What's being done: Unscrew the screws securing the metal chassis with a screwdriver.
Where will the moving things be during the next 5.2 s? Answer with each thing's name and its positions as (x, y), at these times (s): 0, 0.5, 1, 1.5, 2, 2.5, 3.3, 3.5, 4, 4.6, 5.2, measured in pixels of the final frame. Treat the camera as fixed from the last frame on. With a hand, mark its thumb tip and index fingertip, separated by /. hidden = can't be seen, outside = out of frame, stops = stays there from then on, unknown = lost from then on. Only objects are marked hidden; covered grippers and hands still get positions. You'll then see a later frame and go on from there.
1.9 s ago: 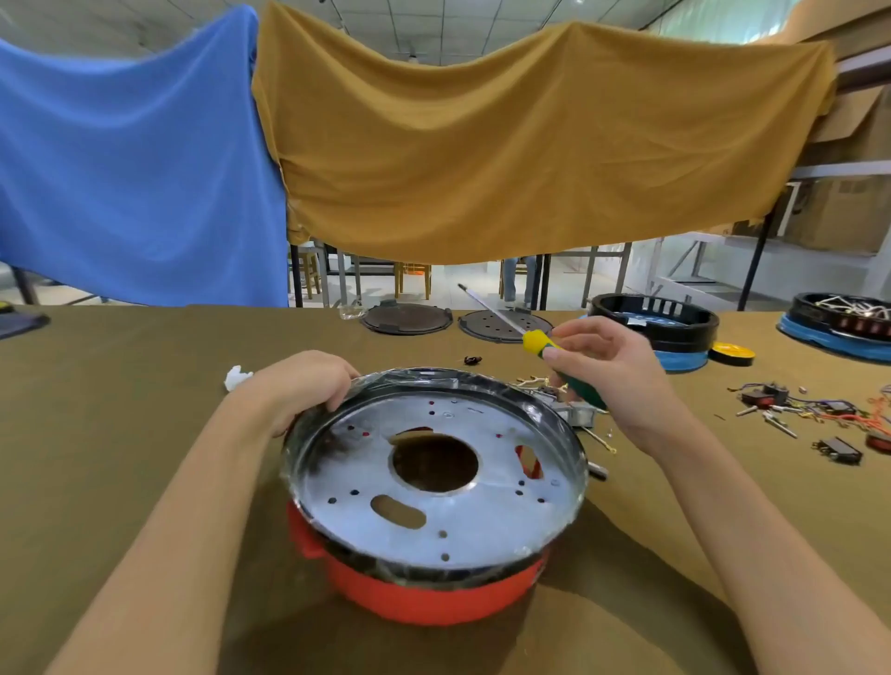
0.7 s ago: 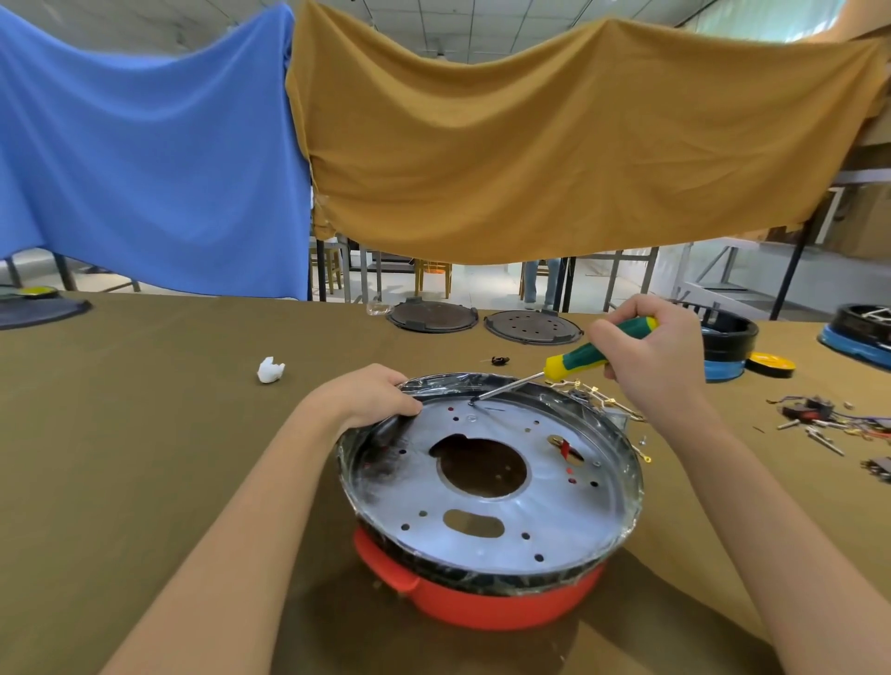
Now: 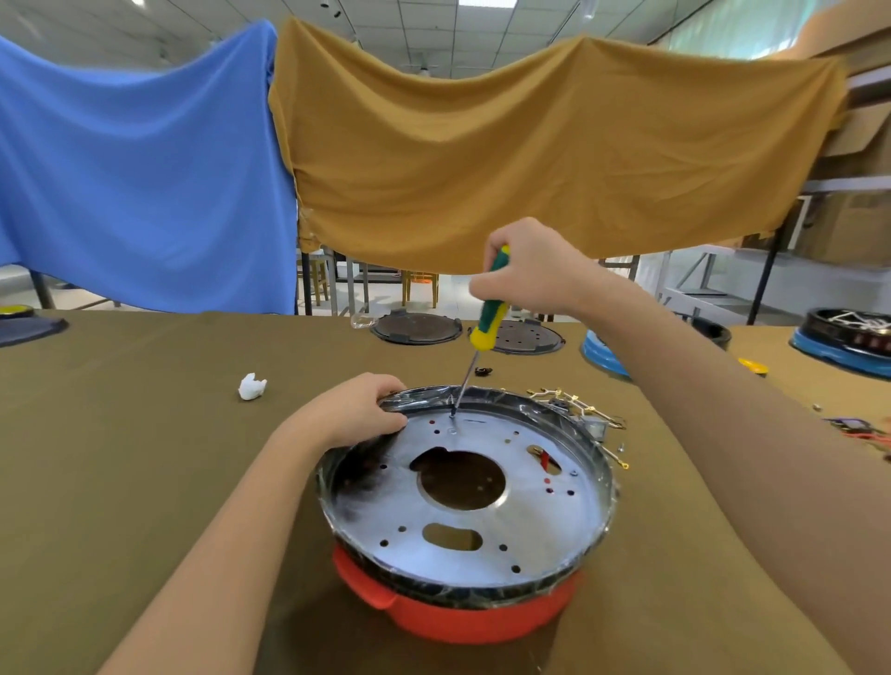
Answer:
green and yellow screwdriver: (483, 338) (451, 327) (473, 326) (452, 325) (458, 325) (458, 323) (467, 326) (460, 323) (453, 326) (452, 326) (444, 323)
left hand: (405, 417)/(409, 408) (426, 426)/(445, 418) stops
right hand: (470, 289)/(488, 288) (423, 250)/(454, 254) (436, 272)/(499, 263) (417, 280)/(442, 275) (459, 274)/(445, 278) (465, 264)/(432, 275) (445, 254)/(462, 268) (474, 271)/(443, 271) (450, 273)/(420, 273) (422, 263)/(428, 263) (398, 250)/(441, 255)

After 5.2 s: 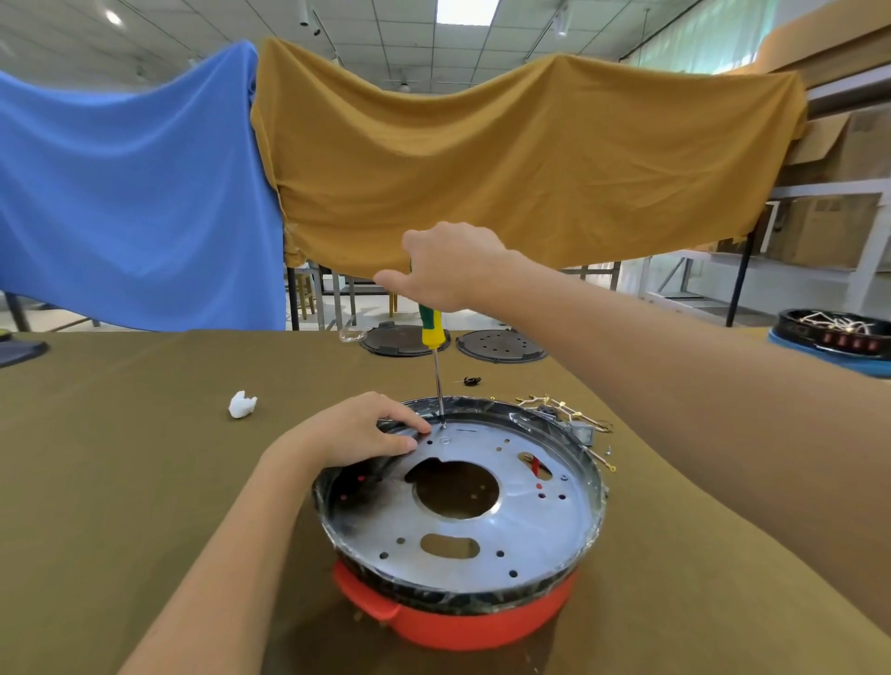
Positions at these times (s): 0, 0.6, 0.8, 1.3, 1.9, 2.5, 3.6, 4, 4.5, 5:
green and yellow screwdriver: (433, 335) (449, 335) (450, 335) (442, 337) (434, 342) (445, 338) (469, 309) (496, 349) (479, 376) (533, 338)
small metal screw: (443, 426) (444, 425) (443, 425) (444, 425) (442, 424) (445, 423) (439, 391) (400, 377) (379, 380) (371, 340)
left hand: (418, 437)/(437, 427) (418, 435)/(439, 426) (419, 436)/(439, 428) (417, 437)/(438, 427) (418, 436)/(438, 427) (417, 437)/(438, 427) (444, 391)/(441, 396) (398, 374)/(406, 383) (375, 375)/(385, 380) (357, 349)/(367, 342)
right hand: (387, 267)/(428, 270) (418, 258)/(460, 269) (435, 280)/(438, 279) (418, 276)/(436, 283) (421, 296)/(399, 294) (412, 296)/(427, 293) (463, 250)/(466, 247) (531, 322)/(533, 329) (528, 361)/(532, 361) (580, 346)/(574, 353)

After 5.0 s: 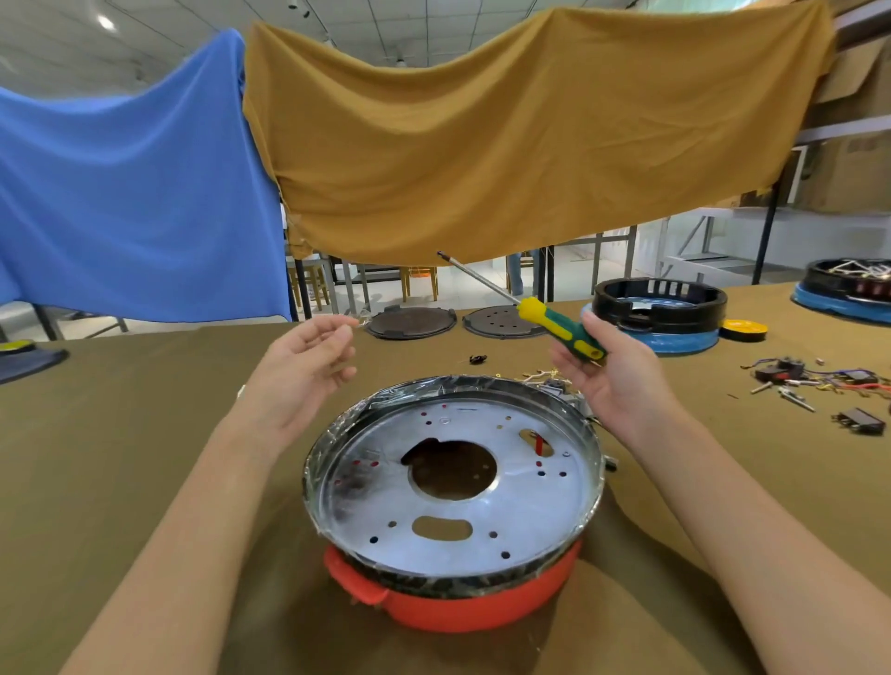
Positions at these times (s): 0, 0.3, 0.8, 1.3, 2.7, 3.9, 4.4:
green and yellow screwdriver: (532, 310) (537, 288) (512, 309) (629, 357) (566, 351) (507, 379) (507, 376)
red cooker base with round metal chassis: (454, 498) (454, 498) (454, 498) (449, 497) (441, 476) (453, 488) (451, 485)
small metal screw: (361, 324) (380, 331) hidden hidden hidden hidden hidden
left hand: (347, 334)/(357, 326) (370, 333)/(387, 331) (456, 362)/(462, 385) (393, 406)/(395, 400) (356, 368)/(345, 411) (364, 428)/(375, 416) (368, 425)/(376, 417)
right hand: (582, 315)/(576, 323) (561, 321)/(539, 314) (450, 379)/(487, 362) (622, 421)/(631, 401) (535, 399)/(550, 389) (523, 360)/(532, 364) (524, 359)/(534, 362)

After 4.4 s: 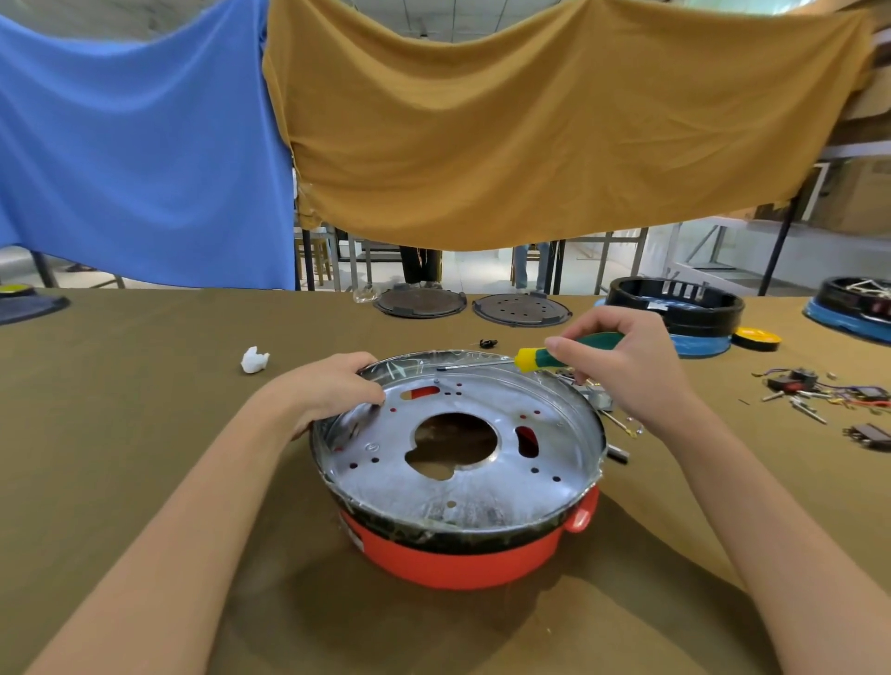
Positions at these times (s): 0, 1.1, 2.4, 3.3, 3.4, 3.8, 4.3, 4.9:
green and yellow screwdriver: (528, 359) (526, 365) (498, 322) (478, 306) (459, 302) (449, 290) stops
right hand: (547, 342)/(558, 347) (544, 343)/(557, 350) (498, 295)/(516, 299) (470, 281)/(486, 278) (441, 257)/(458, 268) (413, 217)/(466, 224) (428, 244)/(440, 237) (401, 236)/(444, 228)

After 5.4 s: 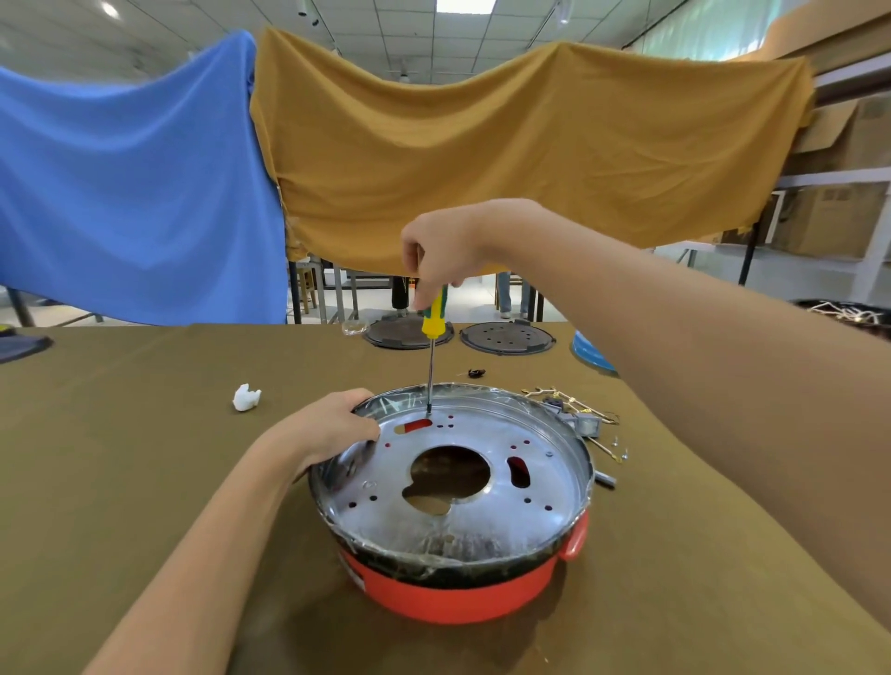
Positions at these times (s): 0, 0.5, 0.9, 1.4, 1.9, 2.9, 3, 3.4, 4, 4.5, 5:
left hand: (373, 430)/(379, 426) (373, 429)/(380, 426) (372, 429)/(374, 428) (371, 430)/(379, 426) (373, 428)/(377, 426) (372, 430)/(378, 426) (373, 430)/(379, 426) (370, 429)/(376, 426) (372, 429)/(379, 427) (379, 426)/(391, 392) (425, 418)/(430, 402)
right hand: (408, 294)/(418, 276) (424, 286)/(395, 275) (403, 279)/(384, 280) (419, 272)/(408, 276) (432, 280)/(398, 275) (425, 277)/(408, 275) (409, 279)/(403, 273) (421, 271)/(409, 270) (406, 270)/(406, 269) (412, 272)/(430, 267) (410, 277)/(432, 271)

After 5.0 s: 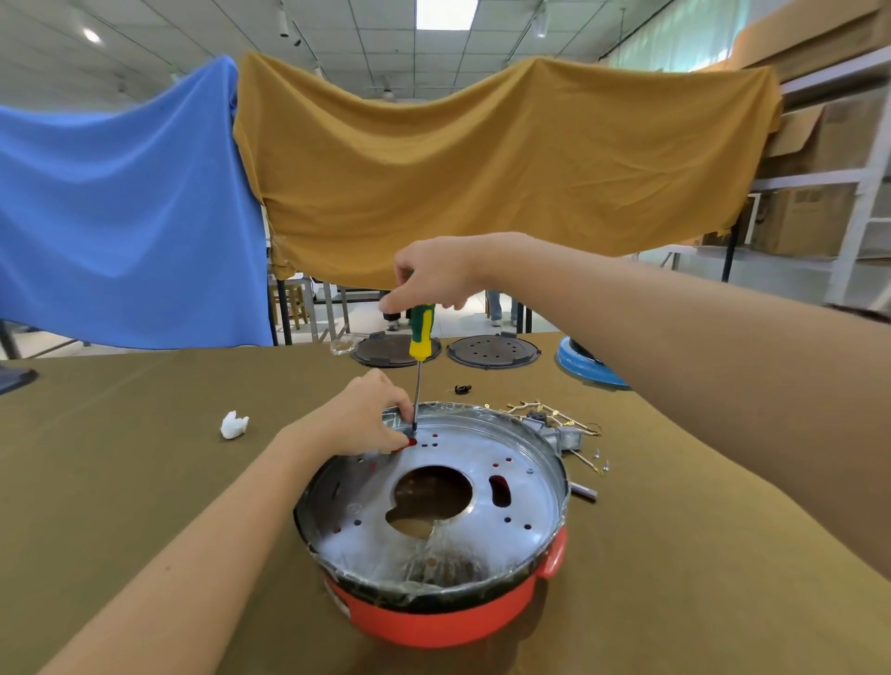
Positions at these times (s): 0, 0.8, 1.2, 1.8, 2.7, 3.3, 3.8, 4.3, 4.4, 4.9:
green and yellow screwdriver: (420, 349) (417, 347) (416, 345) (421, 351) (424, 343) (429, 333) (463, 320) (500, 331) (519, 336) (513, 356)
small metal screw: (414, 437) hidden hidden (413, 435) (408, 426) (406, 419) (408, 403) (424, 394) (428, 392) (448, 381)
left hand: (409, 440)/(414, 424) (415, 425)/(404, 425) (415, 425)/(402, 419) (412, 432)/(411, 426) (412, 421)/(397, 419) (386, 423)/(403, 418) (417, 405)/(414, 410) (353, 396)/(353, 404) (366, 400)/(369, 406) (455, 367)/(466, 401)
right hand: (388, 305)/(410, 297) (414, 303)/(402, 287) (409, 302)/(400, 284) (413, 305)/(412, 295) (410, 298)/(413, 286) (429, 293)/(426, 274) (473, 280)/(480, 264) (533, 318)/(548, 311) (552, 320)/(559, 321) (474, 385)/(476, 374)

